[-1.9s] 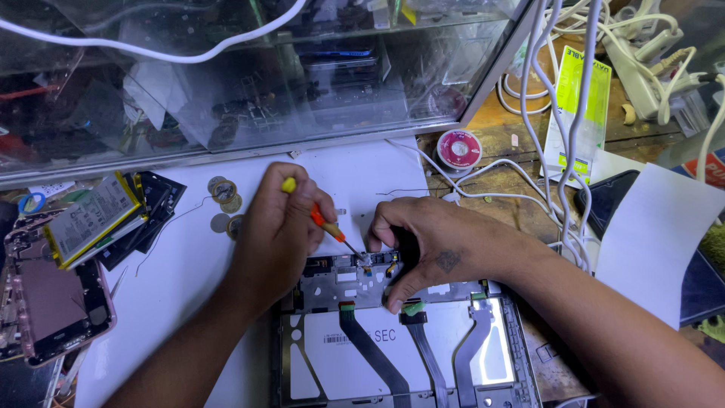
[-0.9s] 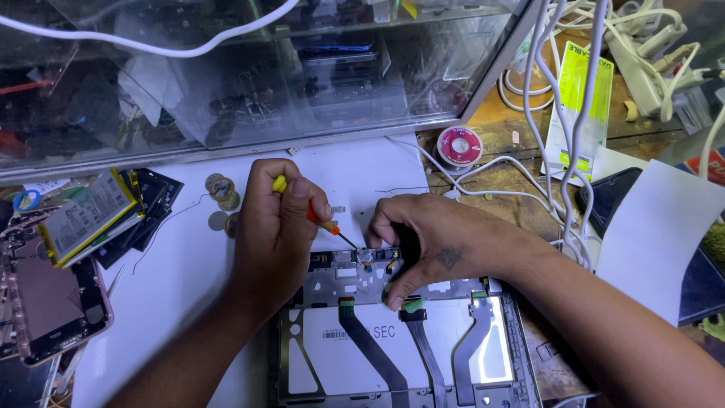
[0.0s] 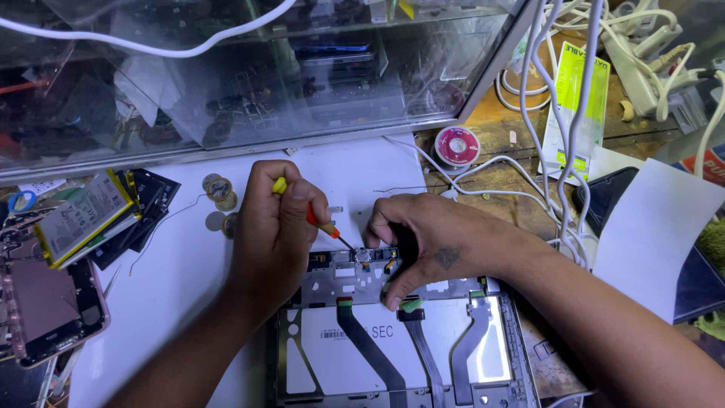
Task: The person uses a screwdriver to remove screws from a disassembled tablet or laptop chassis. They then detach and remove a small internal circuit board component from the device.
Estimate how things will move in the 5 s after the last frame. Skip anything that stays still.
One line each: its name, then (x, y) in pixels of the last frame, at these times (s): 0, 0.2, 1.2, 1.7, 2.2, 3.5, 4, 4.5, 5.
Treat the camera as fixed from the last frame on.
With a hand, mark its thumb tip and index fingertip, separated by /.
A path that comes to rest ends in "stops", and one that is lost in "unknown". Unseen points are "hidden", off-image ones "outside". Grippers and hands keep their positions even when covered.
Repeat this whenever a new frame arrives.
orange and yellow screwdriver: (315, 216) (316, 216) (321, 216) (323, 227) (323, 249) (237, 186) (262, 175) (288, 190) (292, 179)
left hand: (302, 183)/(307, 190) (304, 184)/(309, 189) (306, 197)/(308, 198) (314, 209)/(313, 204) (351, 251)/(338, 232) (185, 157)/(207, 161) (260, 170)/(243, 148) (290, 173)/(276, 137) (305, 180)/(286, 140)
right hand: (392, 311)/(396, 241) (391, 310)/(393, 241) (394, 309)/(391, 248) (391, 309)/(391, 245) (393, 310)/(395, 247) (383, 264)/(363, 239) (368, 295)/(346, 259) (365, 280)/(349, 263) (365, 271)/(358, 260)

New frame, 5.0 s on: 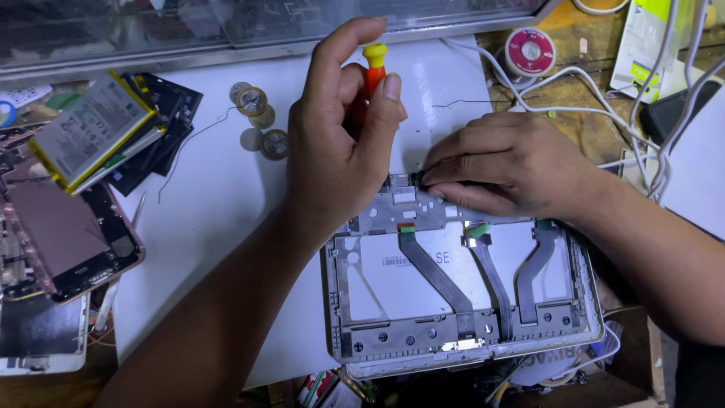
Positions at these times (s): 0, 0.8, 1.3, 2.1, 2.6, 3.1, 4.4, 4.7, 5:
orange and yellow screwdriver: (376, 85) (371, 101) (439, 277) (458, 338) (357, 129) (361, 141) (369, 143) (432, 186) (434, 197)
tablet chassis with ribbon cables: (455, 265) (452, 268) (466, 272) stops
left hand: (393, 86)/(372, 30) (382, 88)/(364, 42) (457, 317)/(449, 296) (439, 329)/(429, 322) (357, 140)/(344, 124) (366, 151)/(352, 134) (383, 145)/(374, 119) (460, 211)/(460, 171) (451, 209)/(454, 186)
right hand: (444, 196)/(435, 185) (437, 191)/(443, 181) (453, 195)/(451, 168) (467, 173)/(455, 153) (461, 163)/(463, 145) (459, 164)/(460, 147) (475, 126)/(473, 111) (501, 83)/(524, 95) (512, 69)/(529, 81)

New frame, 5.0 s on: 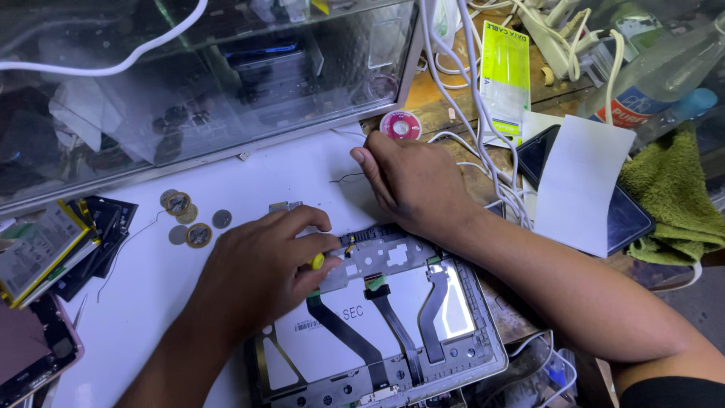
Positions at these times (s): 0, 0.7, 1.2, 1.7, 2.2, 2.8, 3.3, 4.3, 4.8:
orange and yellow screwdriver: (315, 262) (353, 282) (260, 240) (279, 230) (238, 209) (222, 218) (191, 215) (354, 333) (373, 364)
tablet chassis with ribbon cables: (362, 320) (362, 320) (362, 320) (362, 320) (365, 328) (359, 305) (358, 300) stops
left hand: (331, 270)/(331, 250) (337, 273)/(343, 266) (265, 243)/(254, 234) (281, 233)/(272, 226) (242, 186)/(233, 189) (227, 193)/(217, 195) (203, 212)/(199, 192) (368, 358)/(372, 306) (370, 379)/(393, 339)
right hand: (354, 155)/(377, 160) (371, 131)/(390, 138) (362, 135)/(383, 142) (337, 248)/(357, 226) (336, 300)/(353, 231) (336, 251)/(368, 223) (337, 248)/(370, 216) (331, 282)/(354, 216) (329, 286)/(354, 219)

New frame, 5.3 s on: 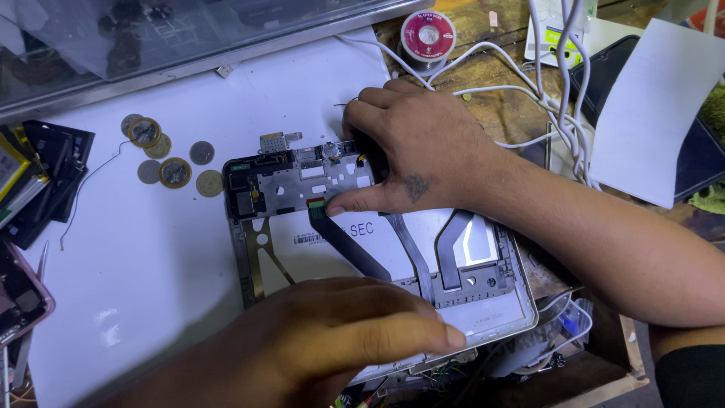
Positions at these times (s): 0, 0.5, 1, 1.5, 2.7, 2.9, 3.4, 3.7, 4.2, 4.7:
orange and yellow screwdriver: (391, 324) (392, 341) hidden hidden (388, 348) (395, 348) (383, 332) (385, 366) (393, 356) (389, 343)
left hand: (381, 397)/(449, 336) (395, 393)/(436, 360) (393, 336)/(411, 310) (389, 339)/(418, 317) (418, 397)/(435, 355) (405, 396)/(438, 361) (405, 380)/(438, 354) outside/(436, 393) (394, 395)/(446, 374) (384, 387)/(453, 376)

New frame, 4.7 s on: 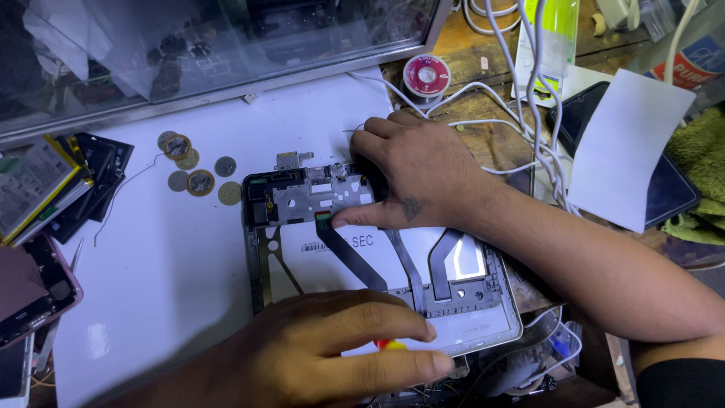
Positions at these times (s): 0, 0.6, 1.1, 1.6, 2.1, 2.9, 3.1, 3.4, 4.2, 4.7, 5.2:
orange and yellow screwdriver: (387, 345) (381, 314) (350, 281) (319, 246) (287, 210) (279, 211) (278, 211) (275, 211) (374, 282) (394, 301) (388, 330)
left hand: (382, 386)/(444, 374) (373, 359)/(423, 335) (395, 374)/(422, 341) (383, 356)/(409, 307) (274, 214)/(258, 167) (253, 172)/(257, 149) (260, 171)/(261, 144) (293, 222)/(287, 160) (391, 301)/(396, 254) (408, 350)/(447, 309) (421, 360)/(444, 313)
right hand: (340, 227)/(366, 155) (336, 226)/(365, 151) (336, 227)/(364, 152) (336, 216)/(335, 178) (370, 228)/(333, 216) (353, 159)/(346, 140) (352, 166)/(348, 144) (353, 182)/(360, 154) (336, 226)/(353, 152) (336, 224)/(350, 152) (331, 221)/(350, 150)

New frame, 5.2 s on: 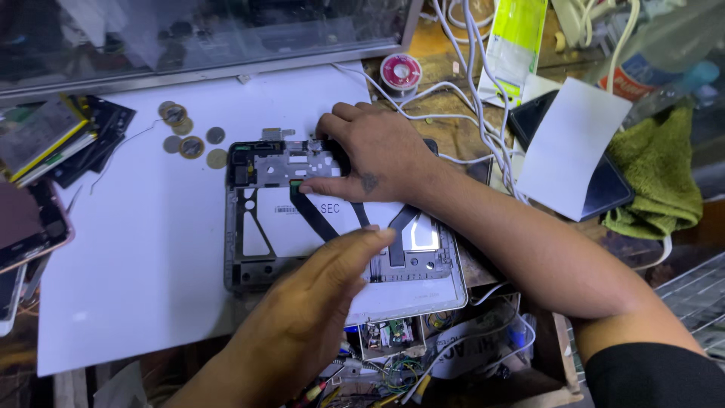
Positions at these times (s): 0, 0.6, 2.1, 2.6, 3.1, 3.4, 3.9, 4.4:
orange and yellow screwdriver: (339, 272) (333, 303) (357, 285) (348, 308) (340, 295) (336, 295) (326, 298) (323, 289)
left hand: (367, 302)/(384, 254) (358, 295)/(354, 261) (361, 290)/(369, 258) (365, 301)/(356, 274) (338, 300)/(331, 279) (335, 305)/(331, 277) (330, 299)/(316, 260) (338, 291)/(313, 253)

